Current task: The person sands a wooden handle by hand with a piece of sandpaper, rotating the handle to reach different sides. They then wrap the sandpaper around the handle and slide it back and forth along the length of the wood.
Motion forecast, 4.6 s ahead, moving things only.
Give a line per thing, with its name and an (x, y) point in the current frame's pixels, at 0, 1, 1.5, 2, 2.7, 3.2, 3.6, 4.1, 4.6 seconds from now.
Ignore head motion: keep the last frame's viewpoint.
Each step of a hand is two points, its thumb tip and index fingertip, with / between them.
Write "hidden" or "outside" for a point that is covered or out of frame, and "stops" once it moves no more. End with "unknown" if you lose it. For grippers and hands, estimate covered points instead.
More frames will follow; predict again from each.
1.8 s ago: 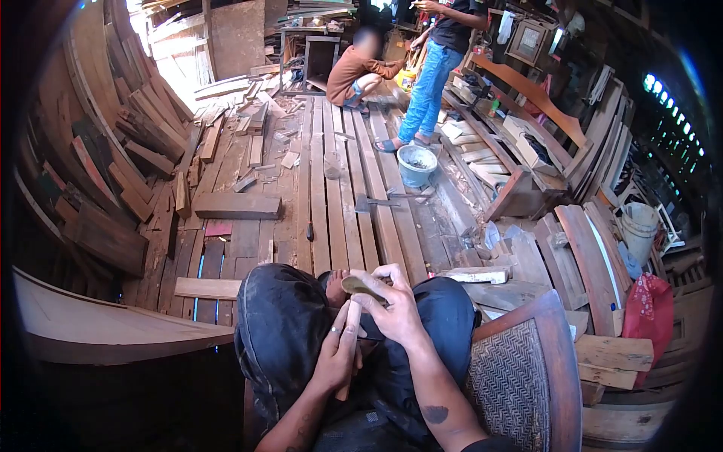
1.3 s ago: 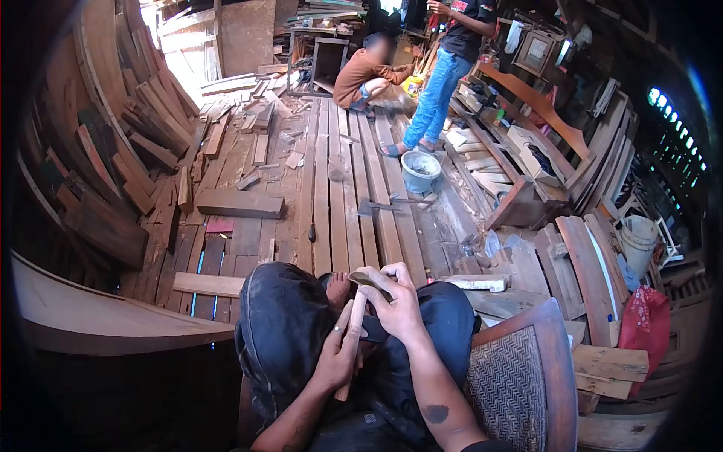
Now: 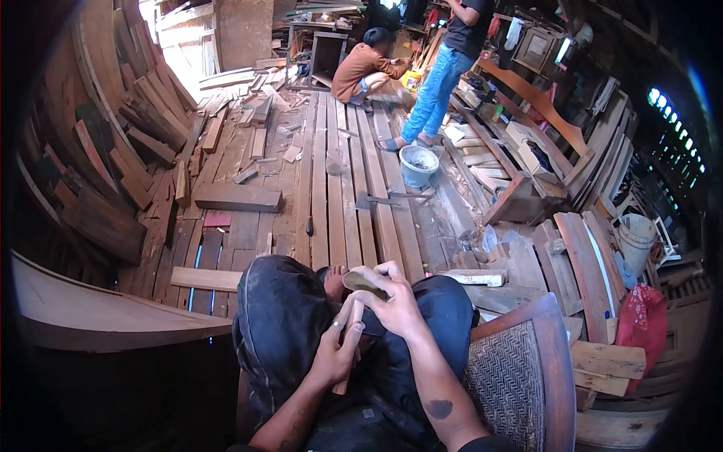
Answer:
folded piece of sandpaper: (360, 282) (372, 266) (364, 274) (359, 289) (361, 278) (365, 273) (366, 281) (359, 283) (365, 274)
right hand: (360, 287)/(363, 262) (365, 279)/(372, 254) (367, 279)/(367, 262) (354, 302)/(355, 271) (357, 286)/(363, 262) (358, 285)/(363, 263) (360, 292)/(363, 271) (356, 294)/(358, 272) (360, 284)/(364, 264)

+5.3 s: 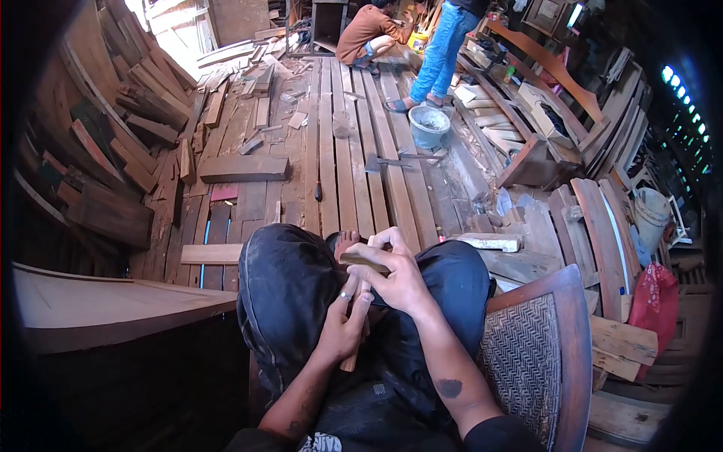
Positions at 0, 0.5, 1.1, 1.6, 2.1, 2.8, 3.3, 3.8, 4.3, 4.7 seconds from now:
folded piece of sandpaper: (360, 261) (380, 230) (367, 251) (367, 240) (363, 264) (362, 261) (375, 245) (375, 251) (353, 275) (369, 251)
right hand: (357, 263)/(358, 242) (379, 235)/(385, 218) (372, 248)/(376, 241) (371, 234)/(381, 231) (362, 258)/(373, 253) (366, 250)/(377, 247) (377, 236)/(394, 219) (373, 241)/(386, 220) (346, 267)/(367, 224) (364, 248)/(380, 218)

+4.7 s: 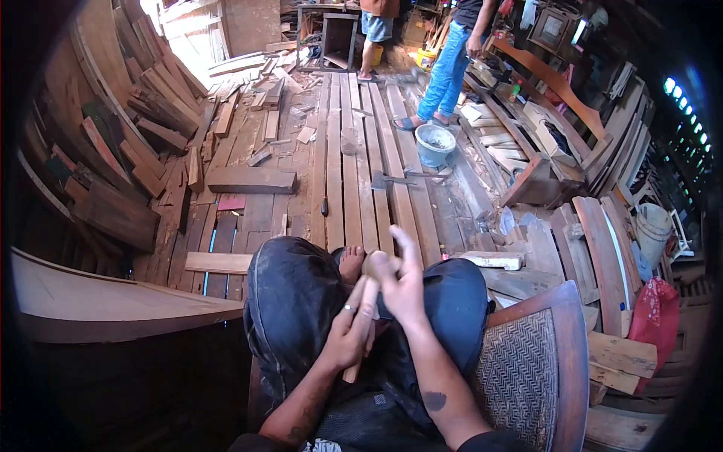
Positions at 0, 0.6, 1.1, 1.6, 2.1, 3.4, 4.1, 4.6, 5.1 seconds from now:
folded piece of sandpaper: (375, 266) (360, 288) (370, 277) (380, 262) (365, 286) (367, 287) (379, 271) (371, 279) (383, 270)
right hand: (370, 263)/(387, 235) (359, 276)/(379, 241) (367, 267)/(385, 235) (383, 253)/(402, 226) (363, 275)/(377, 241) (365, 276)/(381, 239) (378, 260)/(397, 229) (369, 271)/(386, 237) (383, 257)/(403, 228)

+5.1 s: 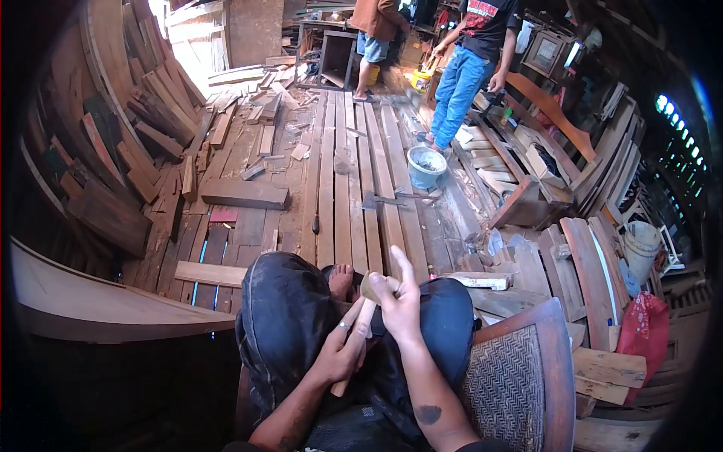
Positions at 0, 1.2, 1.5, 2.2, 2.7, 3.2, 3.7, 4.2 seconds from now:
folded piece of sandpaper: (374, 287) (370, 293) (370, 292) (379, 283) (354, 313) (369, 289) (371, 290) (355, 309)
left hand: (364, 328)/(364, 302) (358, 327)/(355, 298) (360, 327)/(359, 299) (366, 329)/(365, 303) (355, 323)/(351, 295) (358, 323)/(353, 295) (361, 326)/(358, 299) (353, 320)/(347, 293)
right hand: (374, 275)/(394, 247) (367, 284)/(385, 253) (367, 284)/(385, 253) (379, 274)/(394, 249) (354, 295)/(371, 262) (364, 284)/(381, 250) (369, 282)/(384, 253) (356, 292)/(369, 260)

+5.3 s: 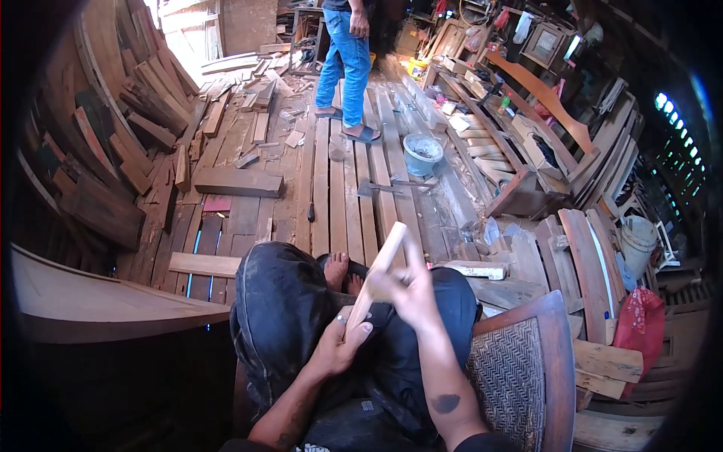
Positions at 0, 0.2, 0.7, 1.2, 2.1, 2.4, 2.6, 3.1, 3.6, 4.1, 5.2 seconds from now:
light wooden handle: (368, 292) (374, 294) (399, 304) (374, 310) (380, 308) (382, 307) (387, 307) (375, 312) (385, 311) (389, 307) (367, 285)
folded piece of sandpaper: (381, 286) (388, 280) (430, 271) (384, 294) (390, 278) (394, 272) (395, 277) (379, 289) (399, 269) (413, 267) (358, 300)
left hand: (368, 326)/(370, 315) (375, 334)/(374, 325) (383, 350)/(393, 339) (362, 320)/(377, 320) (363, 325)/(381, 333) (364, 323)/(382, 332) (367, 324)/(381, 342) (362, 322)/(380, 330) (364, 323)/(381, 342) (371, 324)/(382, 328) (348, 309)/(367, 319)
right hand: (377, 271)/(403, 229) (381, 270)/(406, 227) (423, 253)/(422, 255) (374, 282)/(381, 256) (383, 267)/(392, 237) (387, 262)/(393, 228) (393, 266)/(409, 230) (365, 293)/(378, 242) (391, 266)/(410, 218) (415, 251)/(427, 224) (356, 295)/(351, 287)

